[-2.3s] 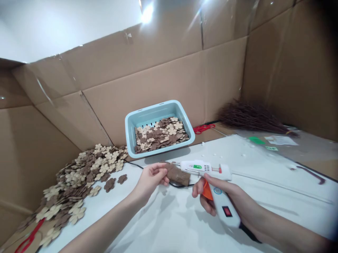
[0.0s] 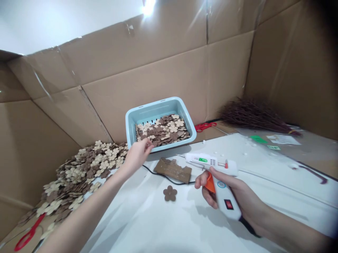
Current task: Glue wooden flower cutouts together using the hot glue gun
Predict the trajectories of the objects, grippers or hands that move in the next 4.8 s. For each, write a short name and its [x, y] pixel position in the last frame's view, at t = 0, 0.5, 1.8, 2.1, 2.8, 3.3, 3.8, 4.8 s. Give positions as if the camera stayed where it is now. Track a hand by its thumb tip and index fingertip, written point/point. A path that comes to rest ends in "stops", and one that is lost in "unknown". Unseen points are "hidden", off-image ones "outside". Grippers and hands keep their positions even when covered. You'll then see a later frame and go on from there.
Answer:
white hot glue gun with orange trigger: [218, 176] [219, 175] [215, 176] [216, 176] [211, 179] [198, 184] [196, 187] [205, 179]
brown wooden flower cutout: [170, 193] [170, 193] [170, 193] [170, 193] [170, 193] [170, 195] [170, 195] [173, 201]
brown wooden flower cutout: hidden hidden hidden hidden [166, 189] [169, 193] [170, 193] [173, 199]
left hand: [153, 147]/[153, 148] [154, 140]/[152, 141] [148, 131]/[147, 128] unknown
right hand: [206, 166]/[201, 187] [207, 166]/[202, 186] [204, 169]/[198, 187] [205, 167]/[198, 186] [198, 170]/[195, 184] [186, 175]/[186, 191] [185, 178]/[185, 195] [193, 171]/[193, 187]

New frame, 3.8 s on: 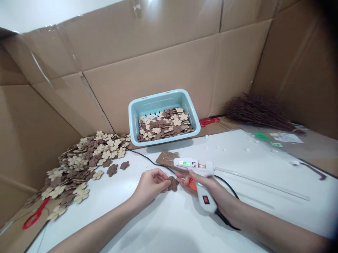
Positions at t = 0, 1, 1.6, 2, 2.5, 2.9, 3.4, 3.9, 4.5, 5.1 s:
white hot glue gun with orange trigger: [200, 177] [209, 171] [214, 168] [215, 167] [219, 165] [223, 163] [224, 165] [218, 174] stops
brown wooden flower cutout: [172, 184] [175, 190] [133, 146] hidden hidden hidden hidden hidden hidden hidden
brown wooden flower cutout: [172, 183] [175, 188] [133, 144] hidden hidden hidden hidden hidden hidden hidden
brown wooden flower cutout: hidden hidden hidden hidden hidden hidden [165, 148] [173, 155] stops
left hand: [172, 181]/[168, 181] [177, 191]/[173, 184] [136, 147]/[137, 147] [92, 122]/[90, 117] [179, 127]/[178, 126] [179, 127]/[178, 125] [167, 144]/[166, 145] [175, 153]/[174, 155] stops
right hand: [189, 169]/[188, 185] [197, 162]/[197, 177] [202, 159]/[201, 173] [203, 158]/[202, 172] [206, 157]/[206, 170] [210, 154]/[208, 168] [211, 158]/[208, 173] [207, 167]/[204, 184] [205, 169]/[203, 185] [203, 170]/[201, 184]

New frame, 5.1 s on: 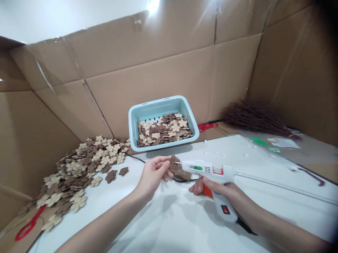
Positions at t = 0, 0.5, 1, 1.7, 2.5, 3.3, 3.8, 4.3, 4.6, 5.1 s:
white hot glue gun with orange trigger: [215, 181] [223, 180] [221, 175] [221, 174] [192, 181] stops
brown wooden flower cutout: [174, 163] [169, 169] [167, 191] [167, 191] [167, 191] [167, 190] [167, 189] [166, 190] [166, 190] [170, 190]
brown wooden flower cutout: hidden hidden hidden [163, 164] [167, 189] [168, 188] [167, 188] [166, 188] [166, 189] [170, 188]
left hand: [173, 161]/[172, 161] [168, 168]/[167, 168] [152, 139]/[154, 139] [160, 164]/[160, 166] [167, 187]/[163, 188] [165, 190]/[161, 189] [166, 194]/[163, 189] [168, 195]/[168, 186] [168, 196]/[167, 187] [165, 194]/[174, 195]
right hand: [202, 176]/[201, 191] [210, 173]/[207, 191] [211, 166]/[209, 181] [208, 165]/[206, 178] [183, 171]/[182, 190] [184, 174]/[183, 194] [184, 175]/[183, 195] [182, 174]/[180, 194] [182, 174]/[181, 193] [184, 174]/[185, 193]

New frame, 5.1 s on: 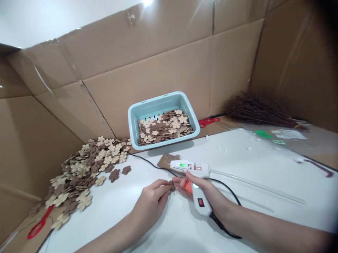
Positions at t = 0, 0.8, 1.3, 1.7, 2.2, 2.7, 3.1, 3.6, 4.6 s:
white hot glue gun with orange trigger: [195, 178] [216, 173] [216, 173] [214, 172] stops
brown wooden flower cutout: [172, 186] [165, 187] [155, 181] [111, 173] [114, 172] [115, 178] [117, 175] [119, 172] [127, 166]
brown wooden flower cutout: [172, 185] [165, 186] [155, 180] [111, 172] [114, 171] [115, 176] [117, 174] [119, 170] [127, 164]
brown wooden flower cutout: [114, 175] [114, 175] [114, 175] [114, 175] [114, 175] [115, 181] [117, 178] [119, 175] [127, 168]
left hand: [167, 191]/[176, 191] [166, 191]/[165, 186] [159, 182]/[152, 172] [114, 173]/[113, 175] [116, 178]/[120, 169] [116, 183]/[118, 178] [116, 181]/[119, 175] [117, 177]/[121, 172] [130, 166]/[129, 169]
right hand: [185, 170]/[187, 189] [202, 164]/[203, 179] [202, 164]/[203, 176] [201, 164]/[202, 178] [199, 165]/[202, 178] [199, 166]/[201, 179] stops

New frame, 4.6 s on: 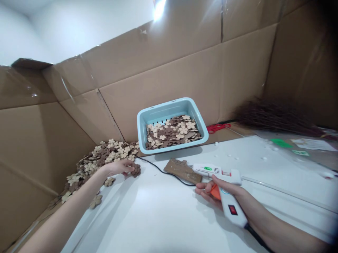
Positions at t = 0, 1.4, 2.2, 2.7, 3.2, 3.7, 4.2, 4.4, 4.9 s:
white hot glue gun with orange trigger: [223, 184] [223, 183] [227, 181] [229, 178] [232, 180] [229, 186] stops
right hand: [205, 176]/[209, 188] [208, 173]/[211, 189] [210, 171]/[212, 185] [213, 170]/[215, 184] [217, 171]/[216, 187] [214, 177]/[212, 193] [211, 178]/[210, 194] stops

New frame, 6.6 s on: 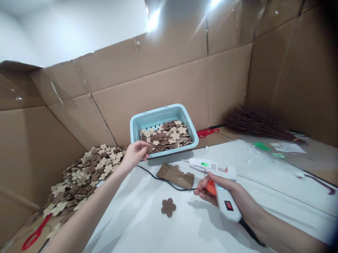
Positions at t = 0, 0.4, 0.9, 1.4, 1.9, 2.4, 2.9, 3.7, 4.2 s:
white hot glue gun with orange trigger: [220, 181] [216, 182] [214, 188] [213, 190] [213, 190] [201, 195] [199, 194] [199, 197] [201, 200]
brown wooden flower cutout: [148, 148] [165, 200] [168, 205] [169, 207] [171, 206] [171, 206] [169, 205] [169, 206] [171, 207]
left hand: [147, 148]/[149, 147] [165, 193]/[163, 195] [169, 203]/[165, 201] [170, 204]/[167, 204] [170, 216]/[171, 203] [167, 215]/[170, 206] [163, 208]/[175, 205] [166, 211]/[175, 208] [165, 209]/[170, 213]
right hand: [204, 173]/[204, 185] [202, 176]/[201, 186] [200, 181]/[198, 195] [199, 184]/[199, 198] [199, 184]/[198, 197] [190, 188]/[190, 207] [188, 188]/[188, 207] [188, 190]/[188, 209] [188, 193]/[189, 210]

